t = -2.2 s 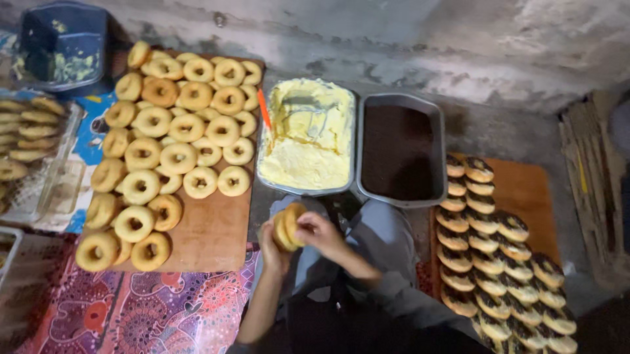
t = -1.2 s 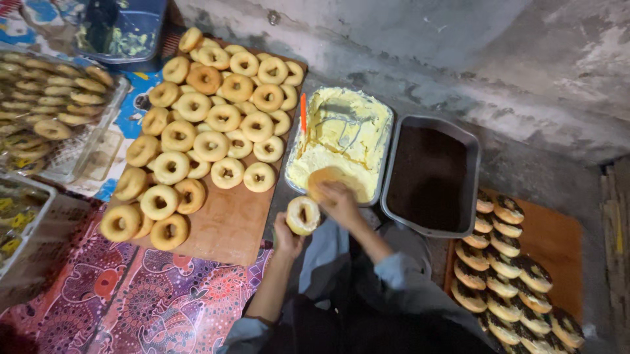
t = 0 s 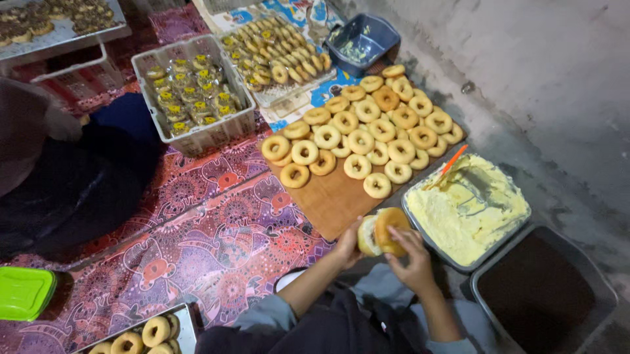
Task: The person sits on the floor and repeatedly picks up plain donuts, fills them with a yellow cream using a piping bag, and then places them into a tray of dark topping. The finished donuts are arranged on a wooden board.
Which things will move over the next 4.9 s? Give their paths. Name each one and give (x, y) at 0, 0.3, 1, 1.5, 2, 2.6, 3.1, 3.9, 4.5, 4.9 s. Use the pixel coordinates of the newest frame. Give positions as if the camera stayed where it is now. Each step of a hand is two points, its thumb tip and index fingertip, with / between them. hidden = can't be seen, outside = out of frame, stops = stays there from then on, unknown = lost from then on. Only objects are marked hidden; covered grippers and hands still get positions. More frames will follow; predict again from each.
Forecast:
ring donut: (393, 230) (391, 242) (420, 237) (400, 236) (442, 254) (537, 302) (529, 342) outside outside outside
ring donut: (369, 236) (377, 231) (387, 243) (382, 249) (416, 247) (428, 241) (452, 280) (496, 318) (553, 318) (548, 338)
left hand: (359, 219)/(377, 222) (374, 236)/(375, 229) (374, 233)/(390, 236) (374, 234)/(390, 236) (389, 235)/(407, 241) (393, 228)/(408, 235) (413, 258)/(426, 267) (444, 285)/(459, 295) (418, 254)/(423, 265) (383, 233)/(391, 242)
right hand: (389, 255)/(391, 229) (407, 243)/(396, 235) (405, 247)/(415, 231) (396, 250)/(406, 230) (423, 272)/(437, 252) (515, 302)/(528, 291) outside/(541, 350) outside (516, 318)/(519, 310) (535, 348)/(531, 335)

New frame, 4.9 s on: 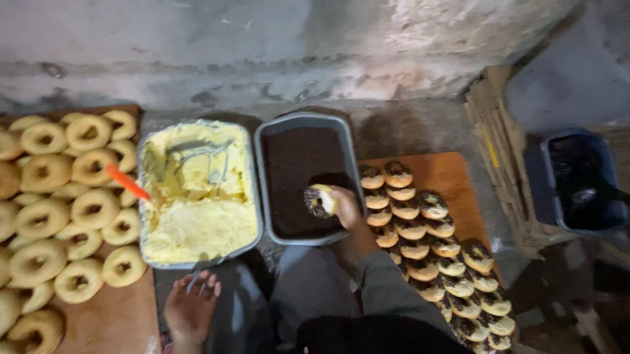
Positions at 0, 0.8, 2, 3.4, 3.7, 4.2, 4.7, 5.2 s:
ring donut: (320, 201) (428, 191) hidden (430, 187) stops
ring donut: (124, 266) (124, 266) (235, 278) (196, 223) (179, 265) (212, 287) (292, 202) (326, 203)
ring donut: (79, 280) (79, 280) (199, 298) (180, 280) (187, 289) (209, 287) (235, 269) (251, 269)
left hand: (175, 284)/(189, 279) (115, 316)/(129, 305) (210, 290)/(192, 296) (151, 289)/(172, 266) (163, 289)/(182, 268) (190, 282)/(211, 261) (212, 269)/(233, 255) (228, 267)/(246, 256)
right hand: (332, 195)/(324, 190) (446, 191)/(450, 186) (242, 273)/(235, 263) (192, 247)/(181, 233) (184, 284)/(171, 267) (230, 296)/(216, 280) (298, 204)/(294, 191) (338, 194)/(331, 190)

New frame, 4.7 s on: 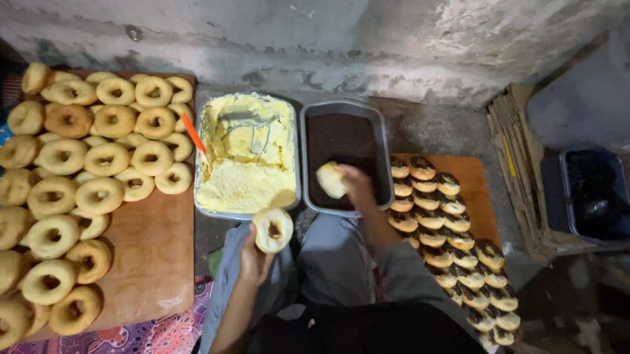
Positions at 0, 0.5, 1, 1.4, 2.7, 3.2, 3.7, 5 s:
ring donut: (332, 180) (358, 190) (470, 183) (457, 178) stops
ring donut: (273, 230) (287, 232) (303, 230) (310, 233) (470, 232) (511, 245) (527, 250) hidden
pale ring donut: (49, 281) (49, 281) hidden hidden hidden hidden hidden (80, 268)
golden ring donut: (8, 323) hidden hidden hidden hidden hidden hidden (34, 302)
left hand: (251, 226)/(270, 219) (263, 229)/(279, 224) (266, 231)/(282, 222) (273, 238)/(291, 231) (199, 246)/(212, 241) unknown
right hand: (337, 183)/(333, 171) (371, 183)/(365, 179) (485, 182)/(490, 177) (475, 183)/(476, 176) (479, 240)/(472, 228) (519, 250)/(522, 250) (517, 254)/(527, 251) (352, 203)/(352, 198)

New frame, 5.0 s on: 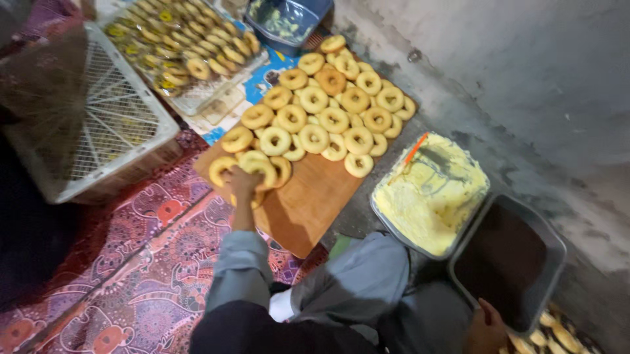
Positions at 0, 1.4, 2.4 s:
pale ring donut: (258, 173) (355, 242) (367, 243)
golden ring donut: (224, 172) (383, 229) (406, 244)
left hand: (263, 174)/(235, 168) (340, 227)/(356, 229) (353, 224)/(373, 228)
right hand: (480, 305)/(481, 300) (377, 241)/(381, 228) (393, 261)/(400, 243)

